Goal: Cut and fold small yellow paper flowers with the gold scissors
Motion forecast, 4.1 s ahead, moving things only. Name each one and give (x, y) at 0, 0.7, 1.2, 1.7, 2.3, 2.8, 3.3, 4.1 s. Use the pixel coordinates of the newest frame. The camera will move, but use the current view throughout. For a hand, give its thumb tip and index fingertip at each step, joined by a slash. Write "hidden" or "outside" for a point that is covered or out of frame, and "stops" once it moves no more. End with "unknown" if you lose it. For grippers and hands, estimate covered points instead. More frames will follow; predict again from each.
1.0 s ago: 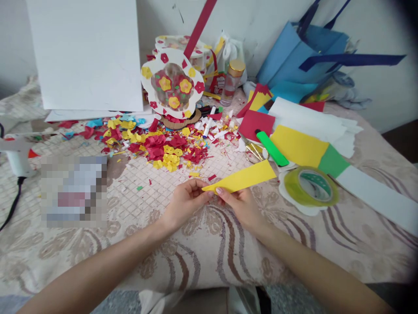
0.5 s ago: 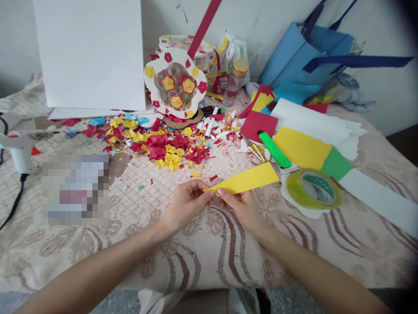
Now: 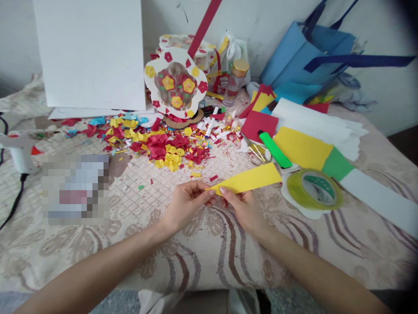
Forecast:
yellow paper strip: (248, 180) (249, 178) (248, 179) (248, 178) (246, 179) (248, 181) (240, 176) (234, 177)
right hand: (221, 189)/(219, 192) (222, 189)/(220, 193) (219, 190)/(218, 196) (219, 189)/(218, 196) (216, 193)/(216, 193) (217, 192)/(216, 195) (217, 191)/(216, 199) (215, 195)/(215, 204)

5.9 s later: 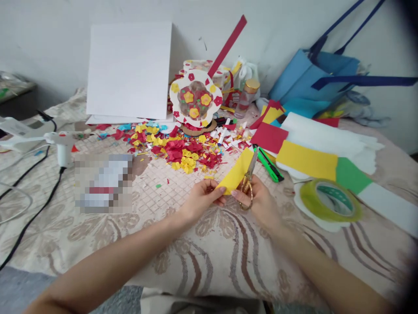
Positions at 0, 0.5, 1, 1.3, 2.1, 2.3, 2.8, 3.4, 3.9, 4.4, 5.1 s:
yellow paper strip: (236, 173) (234, 167) (222, 157) (228, 163) (233, 168) (233, 168) (232, 169) (230, 167) (227, 170) (228, 172) (229, 167)
gold scissors: (248, 181) (248, 179) (252, 193) (246, 198) (242, 200) (242, 199) (241, 200) (239, 198) (240, 198) (240, 199) (246, 183)
left hand: (229, 189)/(221, 191) (226, 186)/(219, 188) (217, 173)/(210, 175) (221, 178)/(212, 179) (226, 183)/(217, 185) (226, 183)/(217, 185) (225, 183)/(217, 185) (224, 183)/(216, 185) (223, 183)/(216, 185) (225, 185)/(217, 187) (226, 187)/(217, 188)
right hand: (231, 191)/(236, 180) (237, 185)/(242, 184) (253, 199)/(248, 206) (250, 203)/(246, 214) (243, 207)/(243, 216) (242, 207)/(244, 217) (239, 208)/(247, 216) (238, 205)/(247, 216) (237, 208)/(248, 215) (237, 209)/(250, 216) (247, 192)/(251, 194)

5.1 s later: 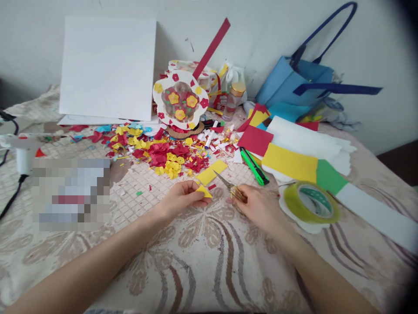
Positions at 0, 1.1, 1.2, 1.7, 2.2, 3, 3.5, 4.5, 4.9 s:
small folded yellow paper piece: (204, 192) (210, 201) (213, 201) (214, 199) (214, 201) (213, 197) (213, 196) (212, 201) (212, 202)
left hand: (210, 194)/(201, 195) (216, 206)/(209, 210) (216, 204)/(211, 208) (213, 196)/(209, 202) (209, 205)/(209, 195) (212, 204)/(212, 200) (215, 202)/(211, 202) (213, 201)/(207, 192) (213, 201)/(208, 195)
right hand: (233, 197)/(237, 199) (212, 201)/(214, 203) (215, 198)/(218, 201) (214, 201)/(221, 206) (219, 202)/(218, 198) (222, 202)/(217, 199) (217, 200)/(221, 204) (215, 202)/(217, 197) (215, 202)/(216, 197)

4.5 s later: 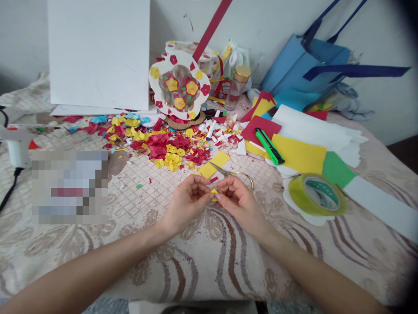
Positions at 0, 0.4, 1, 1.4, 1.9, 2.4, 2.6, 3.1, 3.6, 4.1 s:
left hand: (216, 194)/(208, 185) (215, 195)/(210, 188) (217, 196)/(211, 189) (216, 196)/(211, 188) (219, 199)/(215, 189) (220, 196)/(218, 202) (211, 182)/(219, 196) (217, 189)/(212, 197) (215, 189)/(210, 187) (221, 197)/(216, 197)
right hand: (217, 195)/(219, 190) (217, 196)/(218, 190) (217, 196)/(222, 203) (218, 195)/(224, 208) (219, 200)/(225, 205) (221, 193)/(226, 199) (224, 189)/(229, 195) (223, 190)/(222, 194) (231, 187)/(224, 181) (222, 191)/(222, 193)

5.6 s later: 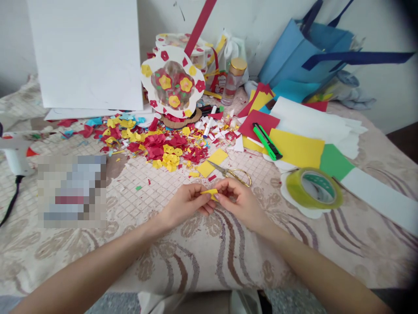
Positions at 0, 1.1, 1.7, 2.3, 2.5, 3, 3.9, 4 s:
smartphone: (76, 188) (76, 188) (76, 188) (77, 183) (73, 174) stops
left hand: (216, 197)/(213, 203) (215, 195)/(215, 206) (110, 188)/(90, 171) (93, 175)/(50, 157) (114, 181)/(77, 155) (191, 205)/(195, 195) (218, 196)/(217, 201) (218, 194)/(217, 199)
right hand: (218, 196)/(216, 193) (215, 195)/(220, 201) (217, 192)/(220, 197) (215, 191)/(220, 197) (216, 191)/(220, 197) (218, 191)/(218, 191) stops

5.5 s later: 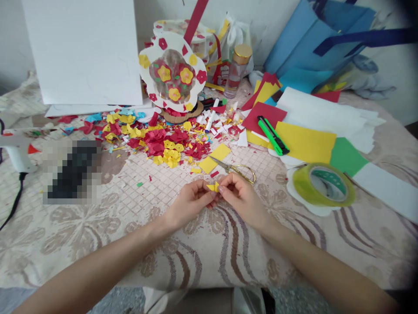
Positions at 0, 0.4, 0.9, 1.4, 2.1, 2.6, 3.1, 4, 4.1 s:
left hand: (220, 194)/(217, 197) (221, 197)/(216, 196) (217, 188)/(215, 196) (217, 191)/(215, 196) (218, 190)/(216, 196) (215, 188)/(214, 194) (216, 191)/(212, 194) (212, 188)/(210, 192) (212, 188)/(211, 192)

